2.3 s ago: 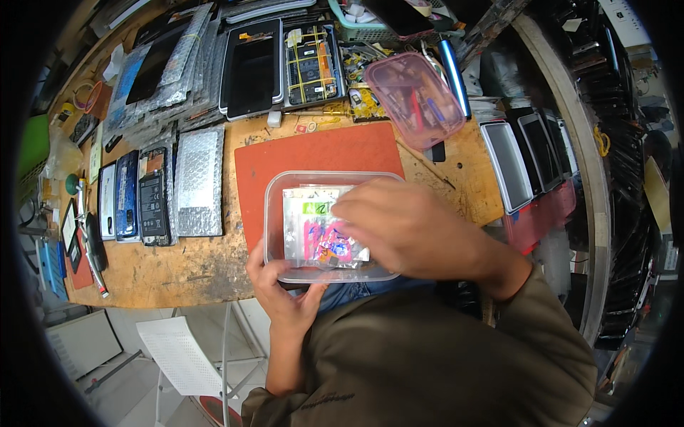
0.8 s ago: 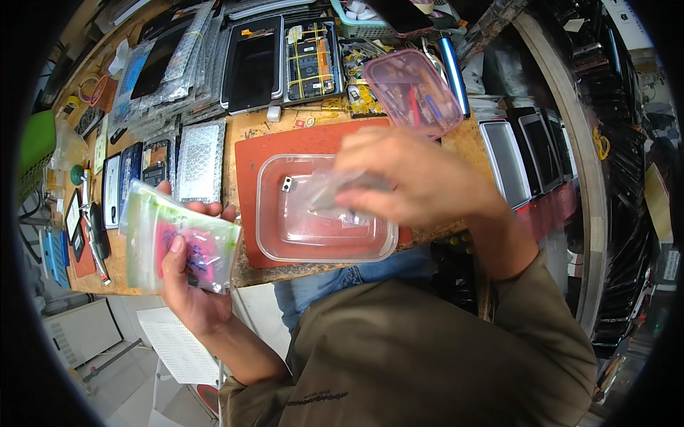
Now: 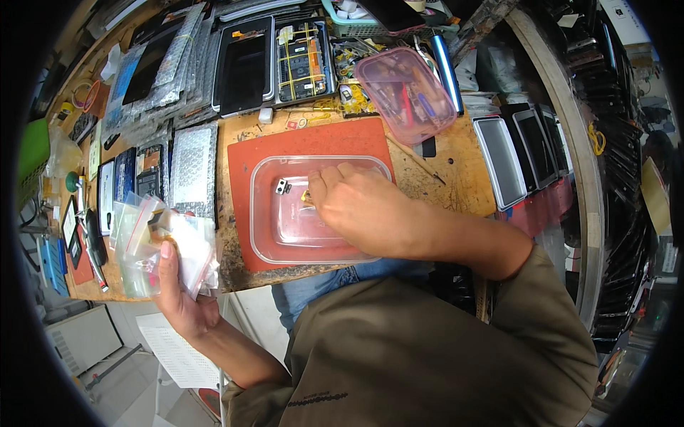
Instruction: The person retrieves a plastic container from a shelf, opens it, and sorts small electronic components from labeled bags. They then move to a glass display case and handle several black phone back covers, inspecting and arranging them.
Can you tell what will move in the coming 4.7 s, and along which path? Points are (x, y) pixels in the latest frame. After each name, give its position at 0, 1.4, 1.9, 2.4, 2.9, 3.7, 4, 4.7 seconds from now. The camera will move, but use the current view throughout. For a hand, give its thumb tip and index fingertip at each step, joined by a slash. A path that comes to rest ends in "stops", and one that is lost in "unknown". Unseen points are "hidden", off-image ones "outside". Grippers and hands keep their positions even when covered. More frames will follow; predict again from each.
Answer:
stack of small parts bags: (166, 248) (221, 224) (245, 206) (213, 217) (251, 212) (250, 200) (234, 211) (242, 203)
clear bag with orange flex cable: hidden hidden (284, 192) (326, 211) hidden hidden hidden hidden
clear bag with cream A51 label: hidden hidden hidden hidden hidden (285, 176) (316, 173) hidden
clear bag with blue writing: hidden hidden hidden hidden hidden hidden (253, 222) (278, 189)
left hand: (160, 248)/(160, 221) (236, 230)/(204, 171) (251, 210)/(236, 163) (222, 223)/(204, 173) (257, 218)/(253, 178) (264, 205)/(251, 168) (247, 222)/(233, 168) (260, 220)/(251, 173)
right hand: (335, 207)/(330, 189) (291, 201)/(289, 176) (291, 162)/(286, 166) (321, 163)/(322, 155) (296, 175)/(301, 180) (327, 158)/(322, 131) (328, 167)/(324, 153) (299, 167)/(299, 173)

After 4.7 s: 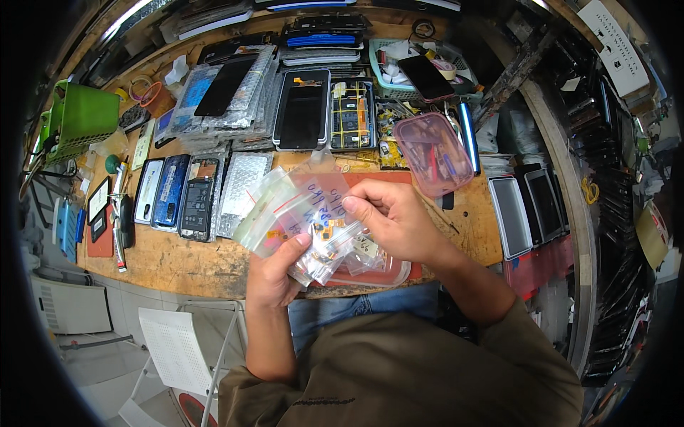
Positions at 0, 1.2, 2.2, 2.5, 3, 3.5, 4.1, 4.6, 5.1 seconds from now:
stack of small parts bags: (286, 224) (267, 232) (264, 234) (286, 232) (268, 229) (293, 225) (275, 224) (280, 225) (292, 223)
clear bag with blue writing: (324, 217) (359, 246) hidden hidden hidden hidden hidden hidden hidden
clear bag with dark flex part: hidden (345, 183) (357, 251) hidden hidden hidden hidden hidden hidden
clear bag with blue writing: hidden (294, 250) (353, 201) hidden hidden hidden hidden hidden hidden
clear bag with small gold parts: hidden hidden hidden (318, 244) (322, 207) hidden hidden hidden hidden
pink printed parts bag: hidden hidden hidden hidden (284, 234) (315, 232) (326, 217) (363, 255) hidden
pink printed parts bag: hidden hidden hidden hidden hidden hidden hidden (316, 218) (372, 254)
left hand: (304, 239)/(299, 201) (279, 233)/(268, 187) (278, 234)/(268, 192) (303, 231)/(284, 189) (282, 240)/(269, 198) (314, 235)/(298, 195) (299, 233)/(286, 201) (296, 229)/(281, 194) (314, 223)/(297, 185)
right hand: (344, 202)/(342, 207) (368, 187)/(366, 181) (366, 201)/(365, 201) (344, 228)/(346, 215) (355, 202)/(355, 203) (347, 229)/(346, 223) (357, 195)/(353, 198) (354, 213)/(351, 210) (350, 231)/(355, 217)

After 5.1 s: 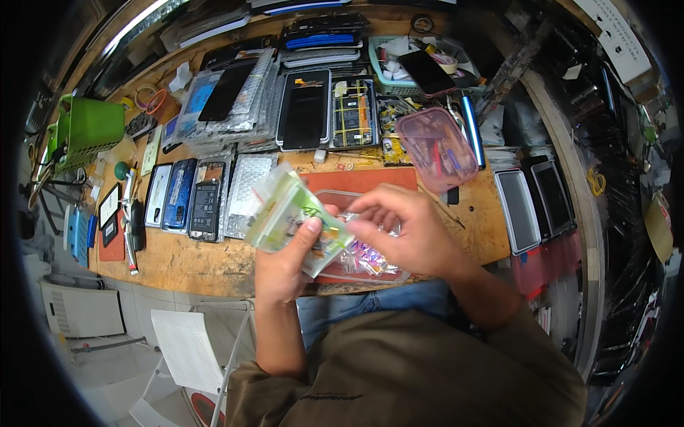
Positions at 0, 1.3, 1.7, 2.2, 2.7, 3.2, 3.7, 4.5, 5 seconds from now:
stack of small parts bags: (296, 222) (279, 207) (263, 206) (270, 207) (269, 208) (254, 210) (255, 213) (264, 214) (266, 213)
clear bag marked Redmi Not 12: hidden (323, 218) (351, 199) (347, 195) (333, 197) (340, 197) stops
green printed bag marked A15: hidden (307, 195) (293, 195) (306, 196) (306, 196) (285, 199) (288, 199) (298, 203) (302, 203)
left hand: (317, 221)/(300, 184) (292, 210)/(273, 183) (277, 209)/(255, 186) (290, 211)/(264, 185) (290, 211)/(260, 183) (269, 211)/(242, 187) (272, 216)/(245, 189) (282, 217)/(257, 191) (286, 218)/(261, 190)
right hand: (352, 228)/(357, 214) (349, 212)/(348, 219) (357, 215)/(353, 211) (354, 215)/(350, 214) (370, 191)/(359, 194) (371, 194)/(368, 187) (373, 194)/(370, 189) stops

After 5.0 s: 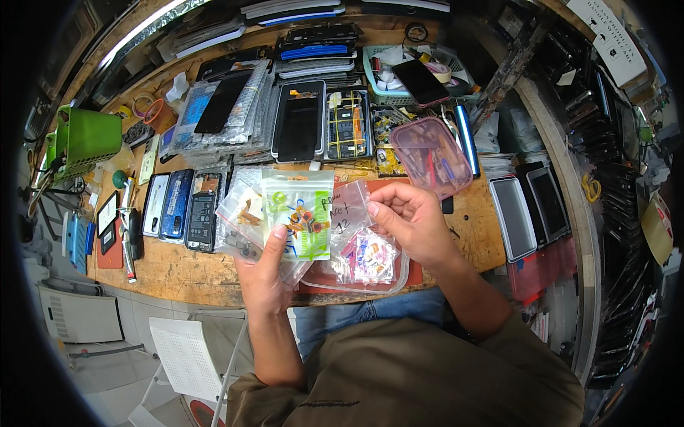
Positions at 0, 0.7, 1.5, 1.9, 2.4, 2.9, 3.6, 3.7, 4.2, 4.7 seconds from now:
stack of small parts bags: (262, 224) (263, 225) (253, 230) (255, 226) (250, 228) (269, 225) (288, 228) (281, 228) (288, 227) (272, 241)
clear bag marked Redmi Not 12: (338, 210) (339, 210) (342, 215) (341, 212) (362, 244) hidden hidden hidden hidden hidden
green printed bag marked A15: (297, 215) (298, 215) (285, 222) (287, 217) (282, 218) (329, 213) (353, 269) stops
clear bag with blue-lettered cream label: hidden hidden hidden hidden hidden (279, 205) (320, 213) (323, 213) hidden hidden
clear bag with cream Oppo label: hidden hidden hidden hidden hidden hidden (276, 214) (271, 217) (286, 213) (357, 230)
left hand: (281, 229)/(256, 202) (282, 229)/(259, 203) (270, 233)/(247, 209) (271, 231)/(249, 205) (268, 231)/(246, 207) (285, 226)/(282, 203) (305, 227)/(294, 205) (297, 227)/(289, 205) (301, 228)/(300, 212) (269, 225)/(263, 199)
right hand: (368, 207)/(365, 203) (370, 208)/(367, 203) (372, 212)/(367, 208) (371, 210)/(366, 206) (391, 219)/(387, 209) (352, 215)/(349, 215) (340, 228)/(339, 222) (345, 223)/(344, 219) (356, 232)/(356, 218) (390, 222)/(390, 211)

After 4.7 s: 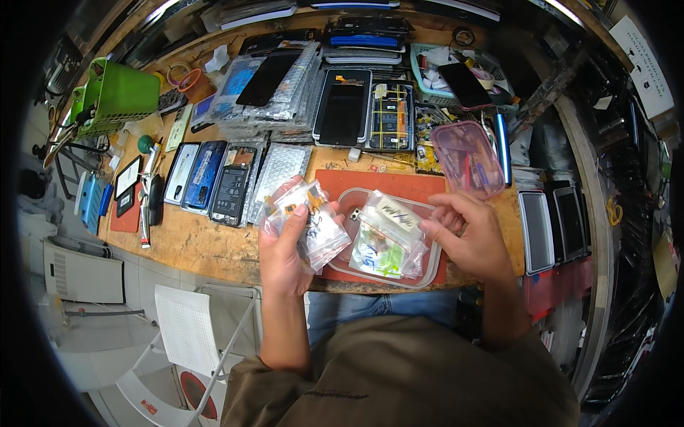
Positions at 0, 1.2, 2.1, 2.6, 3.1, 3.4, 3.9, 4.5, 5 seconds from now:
stack of small parts bags: (305, 222) (341, 216) (298, 212) (300, 213) (309, 212) (333, 215) (308, 214) (327, 217) (336, 218)
clear bag marked A32: hidden (378, 189) (383, 221) (392, 213) (397, 225) hidden hidden hidden hidden
clear bag with cream 67 label: hidden (348, 211) (310, 207) (312, 208) (321, 207) (353, 213) (399, 212) (389, 249) hidden
clear bag with black and orange parts: hidden hidden hidden hidden hidden hidden (321, 213) (377, 206) (385, 251)
left hand: (305, 205)/(300, 179) (339, 210)/(341, 185) (295, 204)/(286, 181) (298, 204)/(289, 180) (308, 205)/(299, 180) (339, 212)/(328, 185) (317, 210)/(309, 179) (313, 200)/(331, 183) (329, 203)/(342, 186)
right hand: (425, 218)/(426, 207) (397, 205)/(399, 202) (392, 249)/(394, 241) (409, 206)/(389, 218) (407, 219)/(394, 226) (378, 228)/(380, 221) (421, 207)/(418, 197) (396, 202)/(394, 196) (400, 222)/(401, 212)

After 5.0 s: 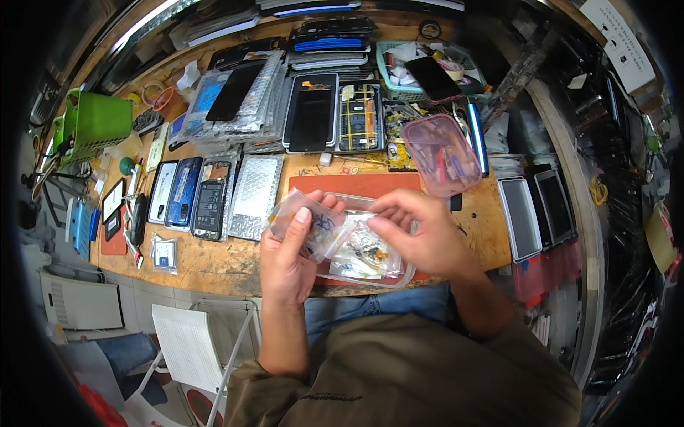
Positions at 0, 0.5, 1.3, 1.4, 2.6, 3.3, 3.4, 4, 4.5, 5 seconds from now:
translucent pink lid: (442, 155) (442, 155) (442, 155) (442, 155) (442, 155) (442, 155) (442, 155) (434, 150) (432, 147) (336, 246)
stack of small parts bags: (310, 224) (305, 225) (323, 216) (322, 215) (316, 205) (324, 209) (329, 220) hidden hidden hidden
left hand: (301, 210)/(314, 192) (268, 211)/(303, 183) (287, 215)/(310, 190) (299, 217)/(313, 201) (313, 217)/(299, 195) (323, 225)/(314, 195) (305, 225)/(297, 195) (305, 257)/(305, 223) (316, 263)/(313, 229) (329, 240)/(320, 199)
right hand: (374, 223)/(374, 213) (368, 216)/(367, 214) (359, 221)/(353, 224) (361, 219)/(355, 223) (371, 251)/(355, 237) (365, 230)/(365, 221) (370, 240)/(373, 234) (419, 187)/(451, 134) (432, 191)/(445, 131) (387, 292)/(349, 232)

